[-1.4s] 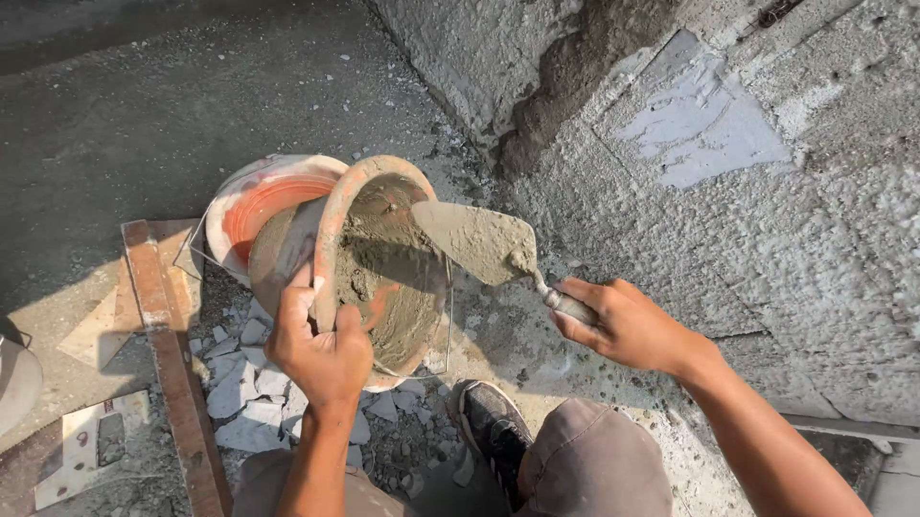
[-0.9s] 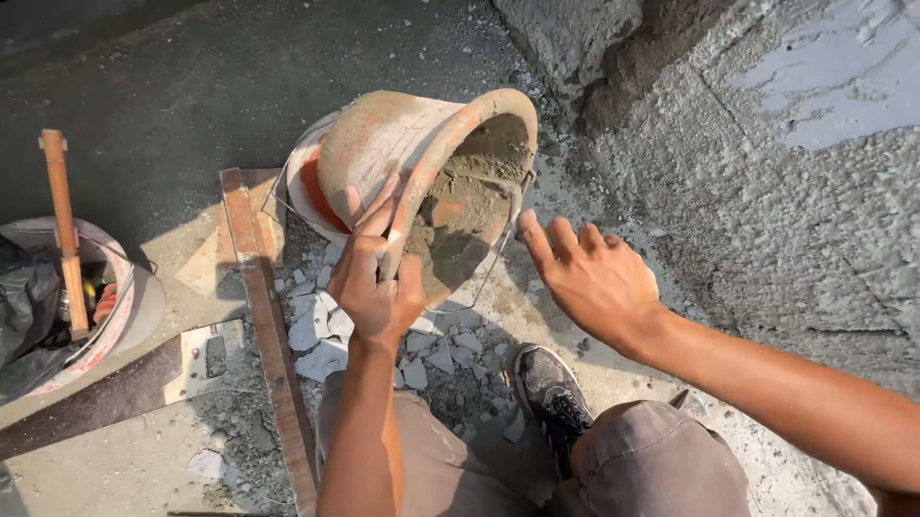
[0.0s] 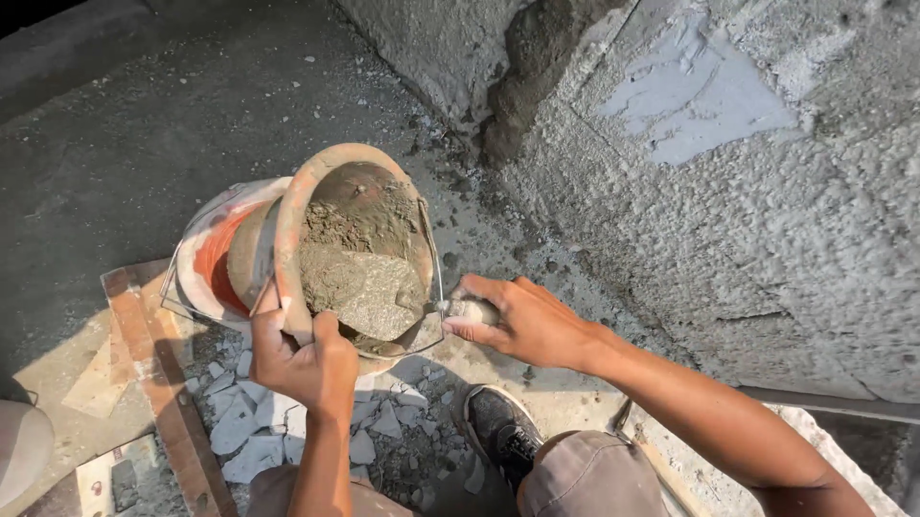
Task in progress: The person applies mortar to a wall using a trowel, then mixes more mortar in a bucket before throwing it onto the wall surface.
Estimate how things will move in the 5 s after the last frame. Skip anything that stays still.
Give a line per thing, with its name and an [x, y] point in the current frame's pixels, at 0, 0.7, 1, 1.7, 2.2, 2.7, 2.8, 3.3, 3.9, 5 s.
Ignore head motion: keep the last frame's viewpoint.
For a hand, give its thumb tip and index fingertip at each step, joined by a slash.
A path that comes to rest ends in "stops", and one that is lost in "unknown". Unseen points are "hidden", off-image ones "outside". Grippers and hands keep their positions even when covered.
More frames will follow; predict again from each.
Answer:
orange bucket of mortar: [345, 256] [326, 287] [334, 299] [342, 292] [341, 290] [356, 278] [352, 278] [319, 289] [297, 288] [438, 323]
wooden-handled trowel: [394, 297] outside [556, 118] outside [536, 177] [520, 262] [498, 221] [397, 361] [640, 161] [492, 255]
left hand: [310, 315]/[289, 298] [308, 340]/[279, 320] [313, 343]/[293, 335] [324, 338]/[282, 314] [315, 366]/[286, 353] [337, 336]/[319, 327] [336, 337]/[322, 336] [329, 352]/[309, 360] [293, 415]/[289, 462] [389, 393]/[377, 393]
right hand: [454, 332]/[466, 308] [871, 60]/[865, 91] [586, 115]/[592, 125] outside [602, 179]/[604, 199] [606, 297]/[626, 274] [575, 283]/[574, 245] [442, 367]/[439, 330] [722, 174]/[717, 204] [608, 313]/[556, 277]

